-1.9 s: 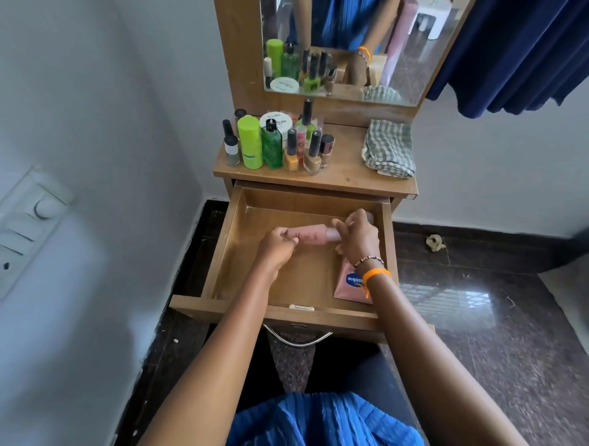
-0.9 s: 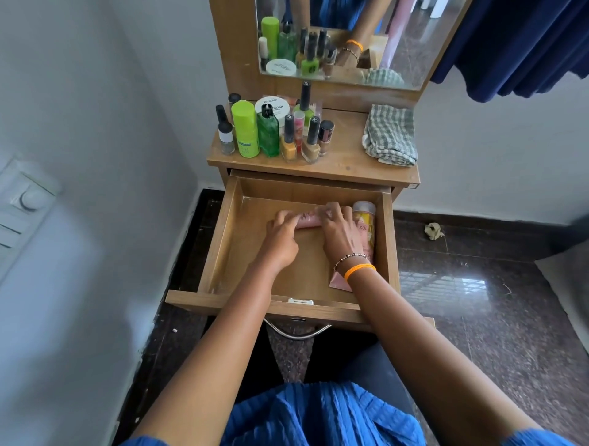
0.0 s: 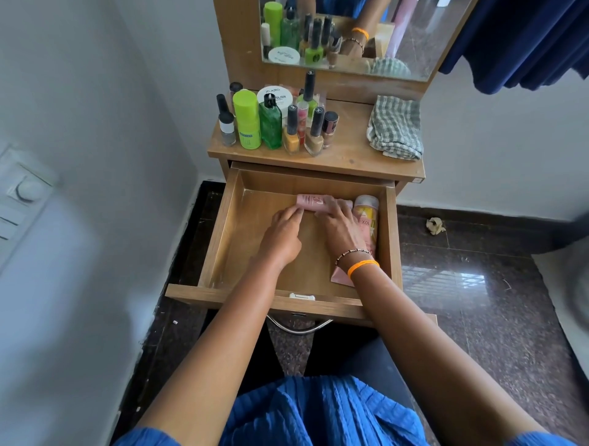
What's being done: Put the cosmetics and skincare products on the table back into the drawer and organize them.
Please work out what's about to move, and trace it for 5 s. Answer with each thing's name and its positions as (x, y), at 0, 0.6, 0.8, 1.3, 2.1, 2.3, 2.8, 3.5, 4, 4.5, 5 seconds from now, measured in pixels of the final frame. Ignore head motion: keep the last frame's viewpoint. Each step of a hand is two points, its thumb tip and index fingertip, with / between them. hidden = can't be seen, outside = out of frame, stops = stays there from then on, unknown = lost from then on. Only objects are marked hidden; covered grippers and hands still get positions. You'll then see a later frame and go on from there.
lime green cylindrical bottle: (248, 120) (248, 120) (248, 120) (248, 120) (252, 117) (253, 121) (250, 183) (248, 204) (248, 187) (248, 181) (247, 182)
green glass perfume bottle: (271, 123) (271, 123) (271, 123) (271, 123) (271, 127) (271, 129) (273, 193) (281, 216) (282, 216) (282, 216) (272, 197)
left hand: (285, 231)/(299, 201) (287, 234)/(303, 209) (288, 233)/(303, 208) (266, 170)/(276, 160) (256, 98)/(237, 83) (255, 104)/(239, 91) (259, 173)/(245, 165) (252, 199)/(241, 180) (248, 189)/(239, 166) (249, 184)/(233, 161) (247, 189)/(234, 168)
right hand: (331, 226)/(323, 218) (355, 232)/(353, 203) (354, 232)/(351, 203) (329, 149)/(318, 143) (274, 100)/(271, 92) (275, 108)/(274, 98) (278, 180)/(273, 169) (292, 210)/(278, 199) (285, 225)/(284, 208) (285, 226)/(288, 209) (277, 206)/(281, 191)

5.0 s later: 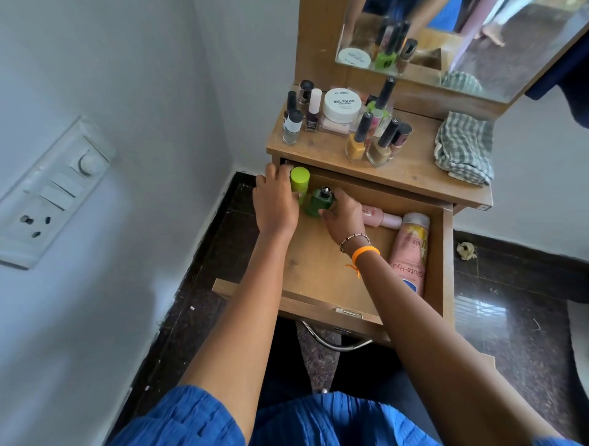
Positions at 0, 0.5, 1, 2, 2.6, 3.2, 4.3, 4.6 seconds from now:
orange nail polish bottle: (358, 142) (358, 142) (358, 142) (358, 142) (358, 142) (357, 142) (304, 209) (290, 249)
beige nail polish bottle: (382, 147) (382, 147) (382, 147) (382, 147) (382, 147) (382, 145) (336, 222) (311, 250)
left hand: (297, 191)/(288, 168) (298, 190)/(288, 167) (299, 191)/(289, 167) (297, 190)/(285, 165) (295, 193)/(288, 167) (362, 167)/(342, 140) (315, 224)/(315, 209) (297, 264)/(295, 240)
right hand: (324, 212)/(329, 197) (323, 205)/(327, 188) (324, 209)/(332, 193) (331, 228)/(317, 205) (384, 185)/(378, 173) (375, 159)/(388, 155) (322, 233)/(331, 225) (302, 259)/(312, 256)

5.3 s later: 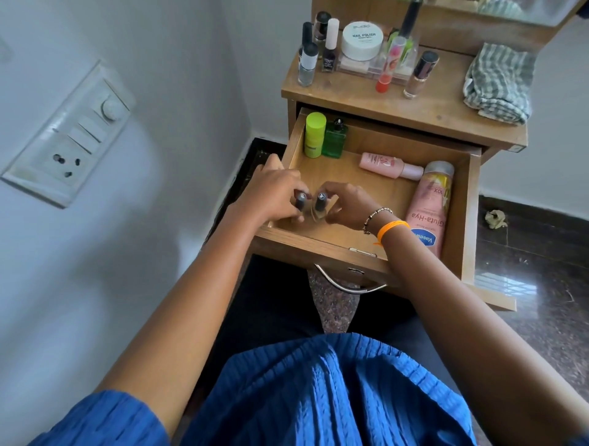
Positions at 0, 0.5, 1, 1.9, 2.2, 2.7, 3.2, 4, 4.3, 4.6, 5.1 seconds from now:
orange nail polish bottle: (299, 201) (285, 208) (281, 217) stops
beige nail polish bottle: (319, 206) (297, 216) (294, 222) hidden hidden (294, 222) stops
pink lip balm tube: (390, 64) (390, 64) (390, 64) (390, 64) (392, 61) (351, 101) (284, 154) (304, 160) (319, 171) (312, 206) (302, 206)
rose nail polish with wide dark cap: (421, 74) (421, 74) (421, 74) (421, 74) (421, 71) (415, 100) (298, 203) (290, 205) stops
left hand: (311, 218)/(312, 197) (287, 213)/(298, 199) (279, 219)/(293, 209) (383, 98)/(377, 81) (392, 84)/(378, 67) (353, 119)/(346, 109) (292, 153)/(295, 162) (308, 177)/(301, 156) (315, 199)/(310, 180) (311, 204)/(307, 191) (296, 184)/(300, 187)
right hand: (328, 223)/(318, 202) (308, 223)/(295, 203) (306, 225)/(288, 210) (417, 92)/(437, 77) (412, 87)/(423, 77) (398, 107)/(411, 104) (299, 208)/(297, 198) (302, 184)/(310, 176) (316, 182)/(322, 186) (306, 205)/(315, 209) (299, 202)/(307, 208)

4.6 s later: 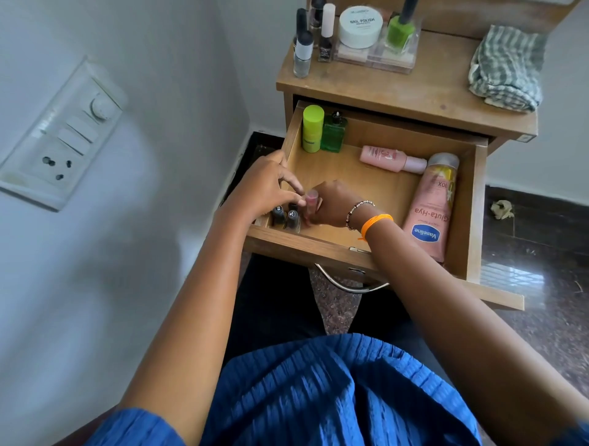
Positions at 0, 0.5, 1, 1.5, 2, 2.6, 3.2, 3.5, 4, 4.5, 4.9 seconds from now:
pink lip balm tube: (311, 203) (300, 203) stops
clear nail polish with white band: (303, 54) (303, 54) (303, 54) (303, 54) (304, 55) (304, 59) (300, 164) (300, 172) (289, 185) stops
dark nail polish with white cap: (327, 33) (327, 33) (327, 33) (327, 33) (327, 29) (325, 49) (316, 178) (309, 186) (306, 186) (305, 187) (303, 191)
left hand: (309, 201)/(306, 187) (293, 181)/(298, 183) (288, 175)/(298, 181) (305, 89)/(296, 75) (315, 72)/(294, 59) (309, 73)/(302, 61) (307, 172)/(302, 162) (309, 180)/(301, 167) (299, 183)/(296, 173) (300, 173)/(299, 168) (297, 171)/(296, 172)
right hand: (305, 202)/(314, 206) (298, 199)/(306, 205) (317, 199)/(304, 197) (349, 77)/(344, 74) (326, 50)/(340, 32) (322, 53)/(331, 47) (312, 185)/(322, 181) (305, 193)/(311, 185) (307, 194)/(306, 185) (313, 197)/(307, 186) (310, 203)/(312, 196)

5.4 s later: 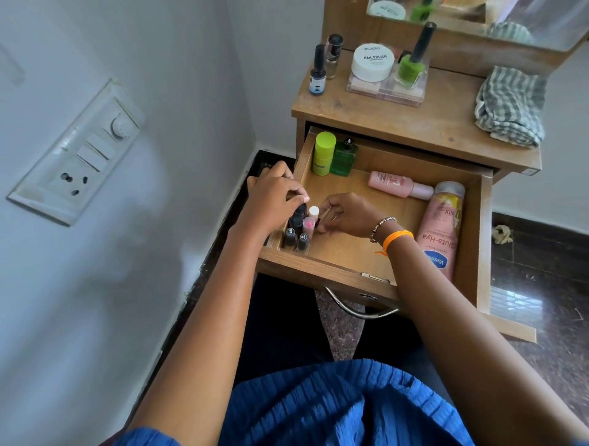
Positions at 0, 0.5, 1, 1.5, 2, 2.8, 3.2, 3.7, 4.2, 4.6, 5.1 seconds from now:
black nail polish with pale blue label: (318, 72) (318, 72) (321, 70) (322, 70) (320, 74) (307, 170) (310, 183) (311, 189) (308, 200) hidden hidden
clear glass bottle with black cap: (332, 55) (332, 55) (332, 55) (339, 63) (346, 126) (323, 196) (325, 196) (324, 198) (320, 199) (317, 204) (316, 203)
left hand: (307, 195)/(306, 196) (314, 114)/(311, 101) (317, 82)/(309, 75) (319, 85)/(314, 66) (322, 84)/(317, 80) (313, 179)/(303, 181) (316, 190)/(307, 181) (317, 192)/(306, 184) (313, 189)/(311, 180) (317, 189)/(310, 189) (311, 182)/(307, 186)
right hand: (324, 228)/(319, 219) (361, 126)/(354, 122) (362, 99)/(357, 90) (352, 62)/(340, 63) (345, 127)/(343, 102) (324, 204)/(319, 185) (324, 207)/(322, 193) (322, 210)/(321, 195) (324, 211)/(319, 195) (324, 216)/(316, 200) (330, 217)/(310, 195)

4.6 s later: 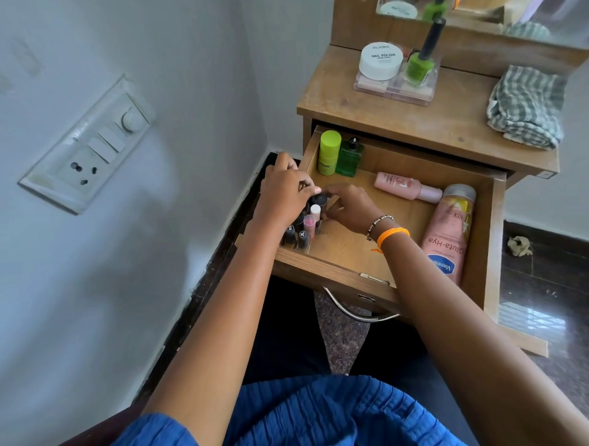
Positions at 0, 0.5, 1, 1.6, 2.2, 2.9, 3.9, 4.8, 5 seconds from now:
round white nail polish remover jar: (381, 61) (381, 61) (381, 61) (381, 61) (384, 60) (313, 133) (312, 144) (328, 146) (338, 151)
green nail polish with tall black cap: (421, 61) (421, 61) (421, 61) (421, 61) (422, 63) (417, 69) (328, 192) (319, 192) (319, 192)
left hand: (320, 187)/(313, 187) (314, 180)/(311, 184) (308, 176)/(314, 181) (355, 110)/(355, 92) (396, 76)/(370, 35) (333, 149)/(286, 103) (321, 164)/(301, 123) (339, 166)/(315, 120) (348, 171)/(327, 122)
right hand: (327, 215)/(320, 199) (333, 217)/(314, 193) (325, 223)/(316, 198) (427, 98)/(429, 88) (414, 77)/(430, 71) (408, 85)/(421, 78) (332, 206)/(332, 194) (340, 167)/(345, 135) (360, 151)/(350, 136)

